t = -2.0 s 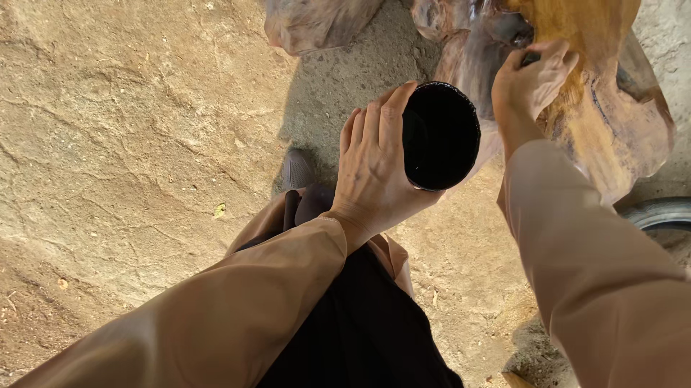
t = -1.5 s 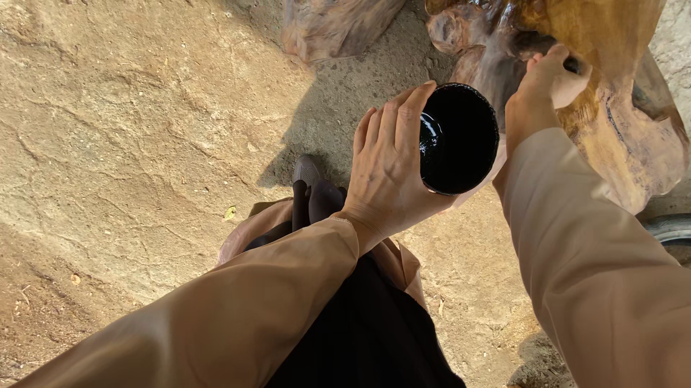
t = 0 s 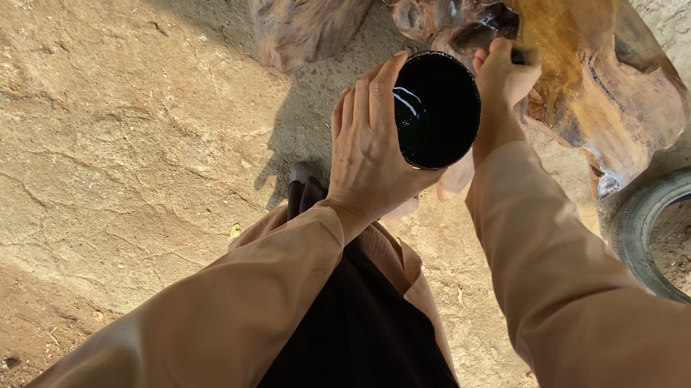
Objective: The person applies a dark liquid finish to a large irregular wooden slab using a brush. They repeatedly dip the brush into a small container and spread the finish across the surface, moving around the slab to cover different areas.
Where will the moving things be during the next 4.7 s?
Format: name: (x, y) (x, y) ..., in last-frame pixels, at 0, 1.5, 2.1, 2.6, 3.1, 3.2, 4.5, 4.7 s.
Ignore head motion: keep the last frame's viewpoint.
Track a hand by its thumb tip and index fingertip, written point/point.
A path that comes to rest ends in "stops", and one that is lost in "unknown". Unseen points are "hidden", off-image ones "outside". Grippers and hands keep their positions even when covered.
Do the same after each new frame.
small black cup: (435, 110) (456, 100) (458, 101) (464, 98) (458, 91) (457, 92) (479, 119) (486, 131)
dark-handled paintbrush: (497, 47) (507, 53) (570, 61) (534, 72) hidden hidden (594, 47) (570, 34)
left hand: (454, 155)/(400, 56) (469, 148)/(417, 45) (473, 143)/(416, 50) (479, 142)/(420, 48) (475, 125)/(414, 41) (478, 125)/(411, 43) (481, 170)/(445, 62) (480, 170)/(458, 73)
right hand: (497, 44)/(500, 46) (486, 53)/(512, 54) (577, 51)/(593, 45) (535, 65)/(545, 61) (498, 67)/(506, 62) (500, 73)/(508, 68) (598, 54)/(621, 42) (590, 26)/(589, 29)

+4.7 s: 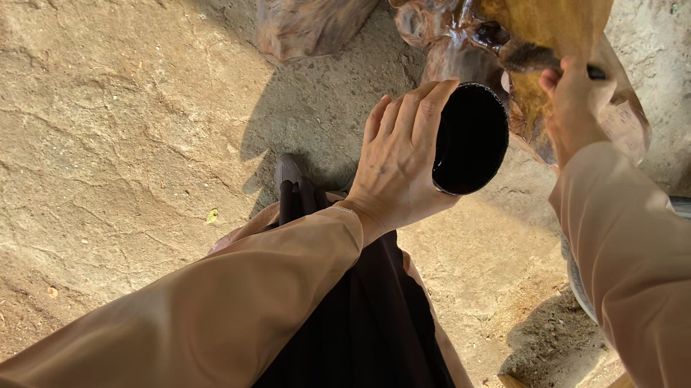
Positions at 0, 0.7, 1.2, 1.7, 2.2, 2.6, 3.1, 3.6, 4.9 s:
small black cup: (471, 139) (499, 159) (521, 157) (533, 169) (536, 178) (528, 190) (512, 186) (489, 183) (493, 175)
dark-handled paintbrush: (553, 64) (537, 61) (561, 102) (613, 147) (623, 180) (544, 144) (518, 171) (546, 224) (534, 110)
left hand: (461, 177)/(451, 80) (477, 197)/(490, 100) (500, 195)/(520, 96) (511, 207)/(537, 111) (508, 217)/(546, 121) (501, 228)/(537, 136) (492, 221)/(524, 127) (468, 222)/(500, 126) (468, 213)/(491, 114)
right hand: (570, 59)/(569, 61) (556, 59)/(558, 62) (573, 98)/(581, 98) (627, 148)/(635, 145) (633, 178)/(643, 176) (557, 147)/(559, 149) (518, 174)/(525, 181) (567, 239)/(552, 234) (545, 111)/(551, 113)

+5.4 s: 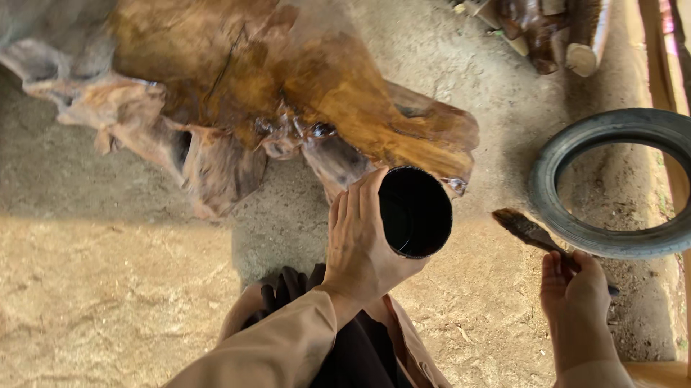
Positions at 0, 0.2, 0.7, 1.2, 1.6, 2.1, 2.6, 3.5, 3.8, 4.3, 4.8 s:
small black cup: (415, 211) (423, 225) (473, 239) (546, 215) (568, 160) (577, 105) (575, 55) outside outside outside outside
dark-handled paintbrush: (551, 247) (549, 268) (629, 262) outside outside outside outside outside outside outside outside
left hand: (429, 250)/(384, 167) (432, 266)/(403, 174) (482, 286)/(462, 182) (552, 259)/(541, 159) (570, 200)/(566, 106) (593, 140)/(555, 58) (589, 81)/(551, 25) outside outside outside outside
right hand: (581, 252)/(572, 255) (583, 281)/(571, 281) (689, 287)/(680, 282) outside outside outside outside outside outside outside outside

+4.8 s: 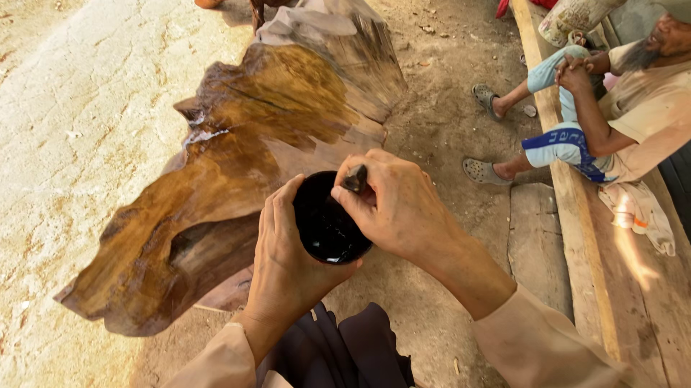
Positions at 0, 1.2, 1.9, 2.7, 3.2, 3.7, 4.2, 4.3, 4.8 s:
small black cup: (330, 219) (305, 209) (312, 203) (340, 201) stops
dark-handled paintbrush: (350, 186) (318, 184) (318, 178) (357, 171) (352, 170) (357, 173) (358, 176) (358, 175) (355, 165)
left hand: (355, 259)/(298, 177) (345, 249)/(273, 169) (356, 241)/(287, 155) (365, 240)/(314, 154) (363, 242)/(306, 159) (362, 246)/(317, 162) (362, 245)/(313, 163) stops
right hand: (337, 195)/(341, 185) (300, 191)/(310, 186) (296, 185)/(304, 182) (334, 178)/(342, 175) (330, 176)/(339, 173) (337, 177)/(347, 175) (335, 182)/(341, 181) (335, 179)/(340, 180) (338, 163)/(346, 166)

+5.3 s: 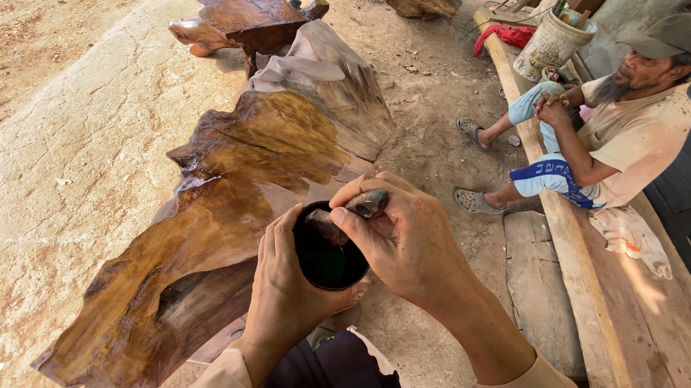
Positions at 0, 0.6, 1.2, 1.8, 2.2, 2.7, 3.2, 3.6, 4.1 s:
small black cup: (331, 247) (331, 242) (332, 239) (329, 235) (325, 234) (322, 232) (317, 228) (321, 229) (326, 230)
dark-handled paintbrush: (349, 214) (352, 208) (358, 204) (356, 200) (356, 198) (356, 197) (348, 212) (348, 214) (353, 216)
left hand: (364, 285)/(297, 204) (365, 274)/(293, 203) (365, 271)/(298, 200) (362, 268)/(294, 196) (354, 264)/(293, 195) (340, 265)/(288, 193) (335, 256)/(286, 191) (349, 264)/(287, 190) (351, 268)/(295, 190)
right hand: (336, 212)/(339, 207) (342, 203)/(346, 204) (350, 197)/(351, 198) (347, 197)/(349, 197) (346, 193)/(347, 195) (349, 191)/(350, 195) (336, 206)/(342, 208) (334, 212)/(341, 212) (339, 213)/(347, 215)

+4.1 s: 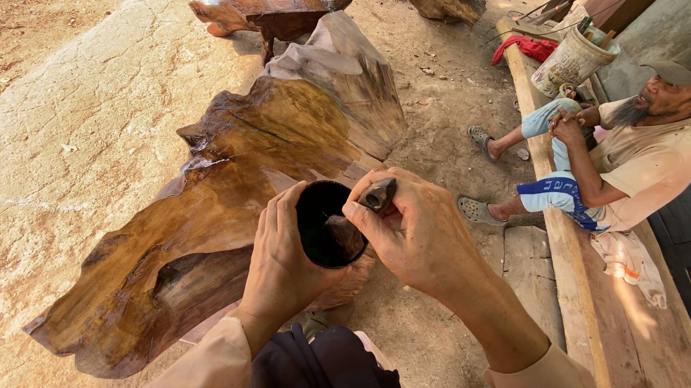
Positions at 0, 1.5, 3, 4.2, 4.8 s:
small black cup: (331, 224) (333, 219) (323, 197) (381, 250) (389, 220)
dark-handled paintbrush: (362, 213) (366, 207) (378, 182) (357, 176) (400, 156)
left hand: (352, 265)/(305, 181) (351, 253)/(302, 177) (355, 221)/(280, 182) (403, 281)/(345, 222) (407, 250)/(354, 196)
right hand: (348, 210)/(355, 212) (355, 200)/(363, 203) (359, 184)/(362, 183) (360, 171)/(361, 170) (403, 150)/(404, 149)

